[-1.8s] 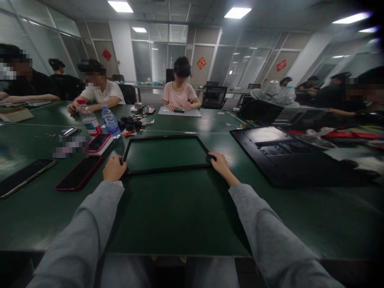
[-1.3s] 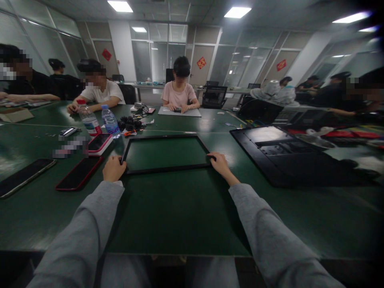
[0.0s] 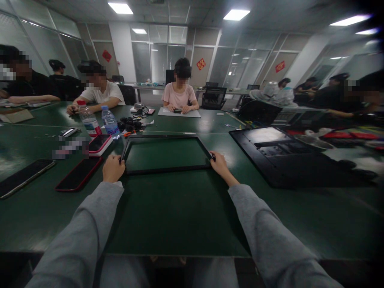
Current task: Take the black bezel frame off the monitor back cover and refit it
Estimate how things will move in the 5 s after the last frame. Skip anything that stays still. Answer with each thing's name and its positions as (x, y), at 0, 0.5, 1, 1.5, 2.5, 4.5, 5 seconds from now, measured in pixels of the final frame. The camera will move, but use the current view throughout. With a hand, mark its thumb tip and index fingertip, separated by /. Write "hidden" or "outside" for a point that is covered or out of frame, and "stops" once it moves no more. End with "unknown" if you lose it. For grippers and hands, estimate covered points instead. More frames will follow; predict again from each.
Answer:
black bezel frame: (167, 154) (166, 153) (167, 154) (167, 154) (166, 144) (169, 154) (169, 150)
black monitor back cover: (285, 154) (285, 154) (285, 154) (285, 154) (285, 154) (285, 154) (264, 150)
left hand: (123, 160)/(121, 157) (123, 160)/(121, 157) (124, 161)/(121, 158) (125, 161)/(122, 158) (122, 154)/(118, 147) (140, 175)/(137, 169) (140, 169)/(136, 166)
right hand: (213, 160)/(209, 152) (213, 160)/(209, 152) (213, 160)/(209, 153) (213, 160)/(209, 152) (214, 156)/(214, 153) (261, 164)/(275, 155) unknown

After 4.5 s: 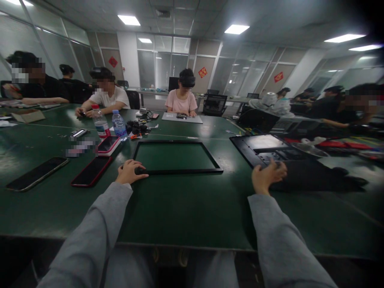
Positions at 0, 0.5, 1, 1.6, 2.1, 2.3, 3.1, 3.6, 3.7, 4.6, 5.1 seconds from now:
black bezel frame: (175, 156) (174, 153) (173, 135) (175, 135) (175, 147) (175, 147) (173, 150) stops
black monitor back cover: (278, 160) (261, 155) (244, 151) (174, 150) stops
left hand: (147, 175)/(144, 170) (148, 169)/(143, 167) (141, 160)/(137, 158) (141, 161)/(136, 157) (146, 166)/(142, 162) (144, 167)/(141, 163) (133, 158)/(129, 153) (132, 161)/(131, 157) (133, 161)/(130, 157) (140, 157)/(138, 152) (151, 157)/(149, 152)

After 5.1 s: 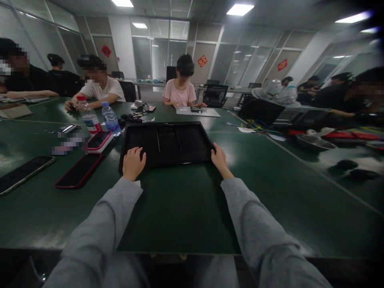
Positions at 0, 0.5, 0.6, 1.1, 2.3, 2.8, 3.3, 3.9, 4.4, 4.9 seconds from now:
left hand: (145, 154)/(143, 148) (143, 155)/(143, 150) (143, 155)/(143, 151) (143, 155)/(144, 151) (148, 158)/(150, 152) stops
right hand: (212, 150)/(213, 143) (195, 154)/(194, 147) (195, 155)/(193, 149) (195, 155)/(194, 147) (192, 157)/(189, 152) (181, 164)/(178, 156) (192, 154)/(191, 149) (191, 156)/(188, 150) (191, 156)/(188, 150) (191, 155)/(191, 146)

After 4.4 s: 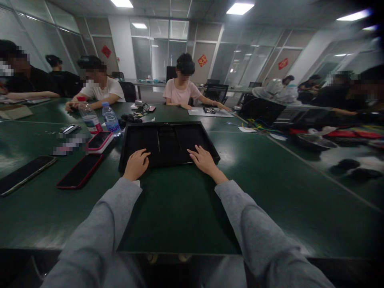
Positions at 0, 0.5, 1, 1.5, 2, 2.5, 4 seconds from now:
right hand: (191, 156)/(189, 150) (192, 155)/(192, 146) (191, 155)/(190, 149) (191, 155)/(191, 149) (192, 155)/(192, 148) (193, 154)/(192, 148) (217, 160)/(217, 153)

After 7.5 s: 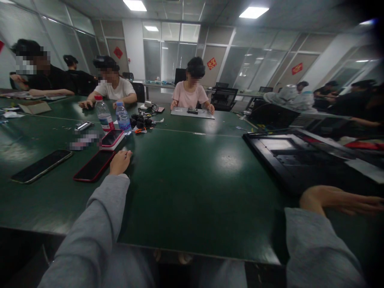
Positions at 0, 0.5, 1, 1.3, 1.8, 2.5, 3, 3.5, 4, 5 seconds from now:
black bezel frame: hidden (256, 130) (197, 137) (182, 135) (178, 144) (185, 138) (183, 136) (183, 136) (183, 135) (178, 148)
left hand: (130, 152)/(131, 154) (130, 152)/(131, 153) (138, 148)/(131, 142) (135, 146)/(134, 146) (135, 150)/(134, 153) (135, 147)/(133, 147) (139, 152)/(134, 146) (138, 152)/(135, 145) (138, 152)/(134, 144) (136, 154)/(134, 154)

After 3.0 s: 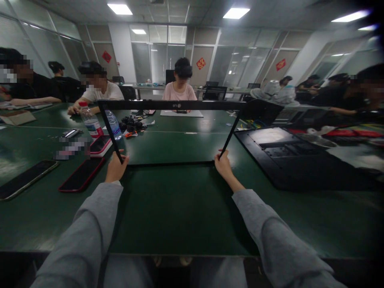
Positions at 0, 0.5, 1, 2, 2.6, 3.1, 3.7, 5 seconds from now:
black bezel frame: (172, 137) (172, 137) (172, 136) (169, 149) stops
left hand: (128, 156)/(123, 151) (127, 157)/(124, 150) (127, 157)/(123, 149) (126, 159)/(124, 158) (127, 161)/(124, 160) (126, 161)/(124, 161) (126, 161)/(124, 160) (126, 159)/(123, 157)
right hand: (216, 155)/(219, 150) (217, 156)/(219, 150) (216, 156)/(219, 148) (215, 157)/(214, 153) stops

